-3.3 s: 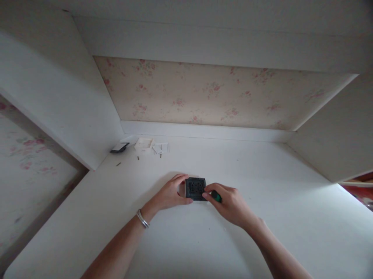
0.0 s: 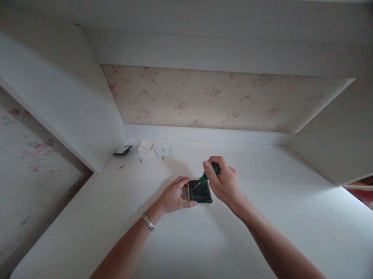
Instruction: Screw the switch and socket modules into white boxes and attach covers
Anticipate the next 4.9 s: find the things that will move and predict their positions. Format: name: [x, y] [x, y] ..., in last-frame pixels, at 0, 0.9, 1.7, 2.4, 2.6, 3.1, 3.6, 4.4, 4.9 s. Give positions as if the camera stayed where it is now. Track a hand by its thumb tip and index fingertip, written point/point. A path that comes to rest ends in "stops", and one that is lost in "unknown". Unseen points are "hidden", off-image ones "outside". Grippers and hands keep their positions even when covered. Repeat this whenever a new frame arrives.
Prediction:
green-handled screwdriver: [206, 176] [206, 175] [194, 171] [198, 172] [201, 174] [195, 178] [197, 174] [196, 173] [194, 171]
right hand: [205, 164]/[207, 164] [206, 163]/[208, 163] [189, 176]/[186, 163] [195, 173]/[196, 165] [200, 169]/[202, 166] [195, 177]/[193, 174] [197, 177]/[193, 167] [192, 175]/[190, 165] [191, 176]/[187, 167]

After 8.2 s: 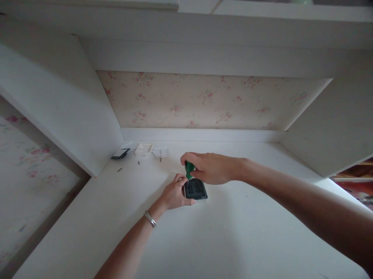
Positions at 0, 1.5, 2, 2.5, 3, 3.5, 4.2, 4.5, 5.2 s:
green-handled screwdriver: [189, 172] [189, 172] [192, 173] [195, 173] [192, 175] [187, 176] [197, 172] [198, 169] [211, 168]
right hand: [189, 173]/[184, 164] [185, 174]/[187, 159] [189, 172]/[195, 163] [203, 170]/[195, 171] [197, 175]/[192, 173] [182, 176]/[185, 168] [195, 168]/[198, 167] [199, 166]/[201, 164] [220, 165]/[218, 164]

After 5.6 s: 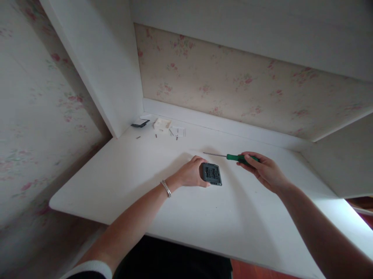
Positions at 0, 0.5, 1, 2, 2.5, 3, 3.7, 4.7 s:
green-handled screwdriver: [233, 157] [232, 158] [234, 158] [239, 172] [221, 159] [226, 165] [222, 161] [217, 165]
dark grey socket module: [212, 174] [212, 173] [217, 174] [201, 155] [205, 165] [206, 170] [206, 168] [205, 171]
white mounting box: hidden hidden hidden [211, 173] [208, 180] [206, 181] [214, 171] [207, 180]
left hand: [209, 187]/[209, 165] [210, 187]/[210, 164] [213, 188]/[215, 163] [198, 166]/[195, 146] [201, 177]/[201, 156] [202, 182]/[203, 160] [201, 183]/[201, 157] [199, 184]/[199, 160]
right hand: [246, 156]/[243, 155] [244, 157]/[241, 156] [247, 158]/[244, 156] [229, 175]/[229, 178] [214, 168]/[214, 169] [216, 174]/[213, 163] [215, 179]/[212, 158] [214, 184]/[209, 162]

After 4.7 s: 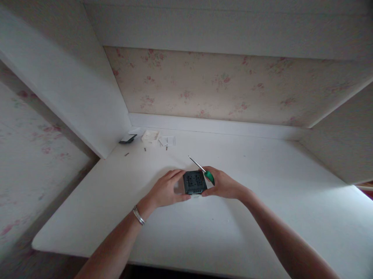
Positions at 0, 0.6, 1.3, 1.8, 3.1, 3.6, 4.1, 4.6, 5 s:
green-handled screwdriver: [206, 173] [206, 176] [225, 159] [208, 167] [201, 168] [201, 168] [188, 171] [186, 170] [180, 168]
right hand: [205, 195]/[198, 171] [204, 197]/[198, 173] [229, 169]/[225, 160] [212, 155]/[217, 150] [201, 157]/[206, 153] [201, 158]/[205, 155] [189, 175]/[180, 163] [184, 171]/[184, 158] [180, 175]/[181, 160]

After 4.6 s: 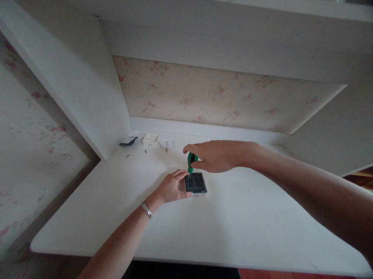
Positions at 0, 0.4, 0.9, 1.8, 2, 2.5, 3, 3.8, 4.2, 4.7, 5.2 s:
right hand: [190, 165]/[188, 155] [186, 168]/[185, 157] [184, 163]/[189, 154] [186, 164]/[183, 155] [186, 164]/[183, 153] [188, 164]/[187, 152] [190, 159]/[190, 152] [188, 160]/[190, 153] [188, 160]/[189, 152] [188, 159]/[187, 150] [189, 158]/[195, 150]

